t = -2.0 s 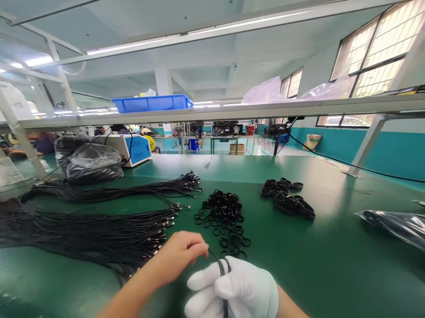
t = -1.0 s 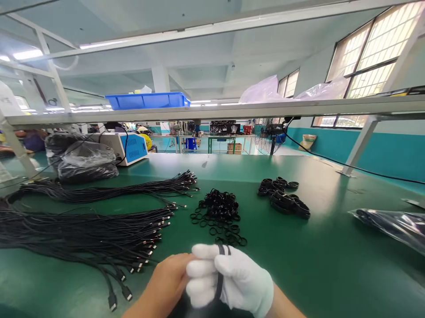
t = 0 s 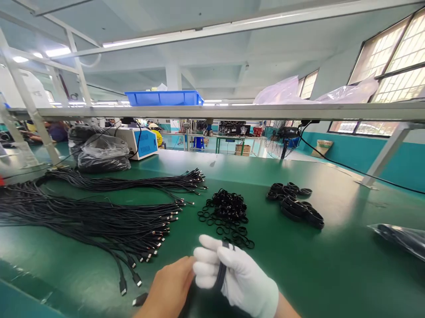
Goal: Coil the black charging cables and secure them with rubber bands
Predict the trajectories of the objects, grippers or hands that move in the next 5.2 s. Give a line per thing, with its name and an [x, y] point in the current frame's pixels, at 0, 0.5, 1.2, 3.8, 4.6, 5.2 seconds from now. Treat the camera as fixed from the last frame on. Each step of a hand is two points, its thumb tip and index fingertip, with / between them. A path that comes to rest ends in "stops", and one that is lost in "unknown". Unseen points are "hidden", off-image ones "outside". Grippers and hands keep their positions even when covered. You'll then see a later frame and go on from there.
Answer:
black charging cable: [221, 269] [212, 287] [214, 293] [214, 282] stops
left hand: [195, 271]/[203, 281] [203, 291]/[199, 285] [202, 269]/[205, 278] [203, 274]/[218, 274] [201, 271]/[210, 267] [196, 270]/[210, 262]
right hand: [226, 252]/[214, 250] [202, 267]/[196, 272] [204, 287]/[189, 304] [204, 312]/[193, 273] [201, 305]/[196, 303] [197, 309]/[194, 299]

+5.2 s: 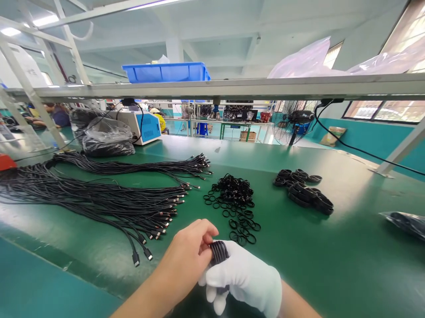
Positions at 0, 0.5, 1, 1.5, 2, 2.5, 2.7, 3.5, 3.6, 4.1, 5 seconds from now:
black charging cable: [220, 261] [217, 264] [220, 258] [235, 238] [263, 214] [236, 224] [229, 233] [218, 249] [219, 250] [226, 234] [234, 241]
black rubber band: hidden hidden hidden hidden [233, 224] [221, 236] [219, 243] [222, 268] [224, 270] [223, 240] [232, 239]
left hand: [204, 249]/[218, 242] [203, 247]/[223, 249] [209, 250]/[221, 237] [205, 222]/[209, 220] [227, 224]/[231, 224] [223, 234]/[217, 239] [217, 241]/[213, 249] [215, 269]/[224, 242] [215, 271]/[222, 247] [214, 247]/[216, 256] [216, 234]/[215, 223]
right hand: [207, 285]/[203, 275] [206, 296]/[209, 291] [209, 281]/[206, 276] [226, 236]/[224, 228] [253, 203]/[250, 201] [228, 233]/[228, 224] [228, 241]/[226, 234] [210, 275]/[212, 222] [210, 274]/[213, 217] [227, 262]/[218, 235] [236, 257]/[213, 224]

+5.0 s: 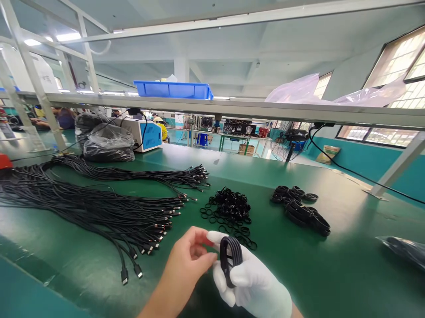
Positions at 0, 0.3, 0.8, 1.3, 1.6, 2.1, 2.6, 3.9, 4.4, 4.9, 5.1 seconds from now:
black charging cable: [230, 260] [222, 279] [208, 263] [207, 273] [210, 269] [210, 259] [210, 264] [213, 260] [211, 259] [221, 237] [262, 207]
black rubber band: [229, 257] [222, 275] hidden hidden hidden hidden hidden hidden [212, 256] hidden hidden
left hand: [213, 251]/[213, 239] [213, 255]/[226, 245] [215, 237]/[206, 244] [218, 237]/[205, 249] [218, 240]/[206, 250] [209, 242]/[204, 253] [208, 251]/[203, 264] [203, 243]/[213, 239] [204, 254]/[210, 236] [198, 225]/[201, 223] [204, 232]/[204, 232]
right hand: [232, 277]/[210, 240] [228, 267]/[200, 266] [207, 282]/[201, 240] [210, 257]/[196, 256] [200, 271]/[197, 257] [204, 277]/[202, 249] [204, 281]/[201, 258] [214, 268]/[203, 250] [215, 264]/[204, 261] [216, 248]/[213, 232] [258, 211]/[258, 206]

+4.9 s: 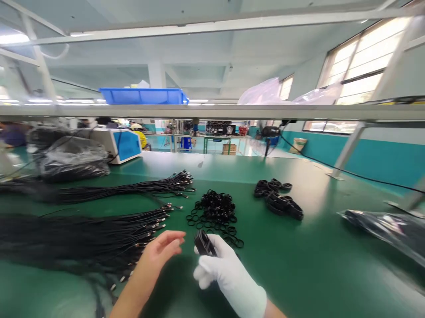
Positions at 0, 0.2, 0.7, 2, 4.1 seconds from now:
black charging cable: [205, 246] [244, 207] [276, 208] hidden hidden
black charging cable: hidden hidden hidden [92, 238] [228, 274]
left hand: [181, 238]/[184, 235] [188, 244]/[189, 243] [193, 250]/[195, 255] [96, 236]/[102, 230] unknown
right hand: [200, 260]/[197, 242] [240, 211]/[240, 206] [279, 207]/[281, 204] [200, 256]/[202, 241] [226, 227]/[212, 232]

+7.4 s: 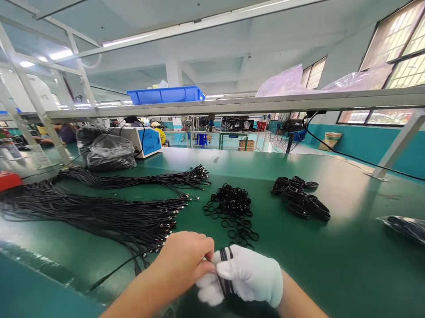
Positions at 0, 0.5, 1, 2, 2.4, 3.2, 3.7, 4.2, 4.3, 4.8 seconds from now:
black charging cable: [226, 273] [227, 249] [214, 285] [226, 276] [236, 275] [238, 283] [222, 285] [221, 267] [222, 264] [220, 267]
left hand: [209, 265]/[210, 265] [198, 269]/[207, 273] [204, 276]/[201, 271] [219, 259]/[215, 256] [225, 279]/[222, 275] [221, 278]/[238, 271] [211, 269]/[227, 273] [213, 260]/[226, 262] [212, 259]/[224, 253] [216, 259]/[215, 251]
right hand: [220, 270]/[203, 272] [230, 236]/[223, 234] [209, 275]/[195, 279] [226, 283]/[211, 300] [216, 290]/[227, 293] [224, 263]/[221, 285] [241, 262]/[225, 260] [207, 297]/[198, 264] [208, 302]/[198, 270] [207, 288]/[205, 284]

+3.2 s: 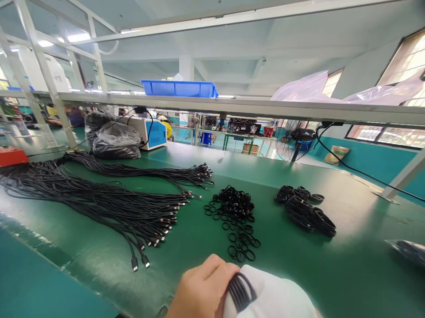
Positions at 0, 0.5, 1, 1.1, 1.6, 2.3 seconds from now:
black charging cable: [241, 292] [226, 292] [225, 272] [227, 269] [223, 271] [218, 273]
left hand: [225, 284]/[242, 278] [215, 273]/[232, 279] [216, 264]/[230, 268] [215, 262]/[228, 258] [218, 262]/[217, 254] [210, 259]/[216, 259]
right hand: [227, 268]/[222, 291] [250, 271]/[230, 265] [210, 303]/[201, 266] [212, 310]/[200, 272] [210, 293]/[206, 288] [205, 296]/[199, 288]

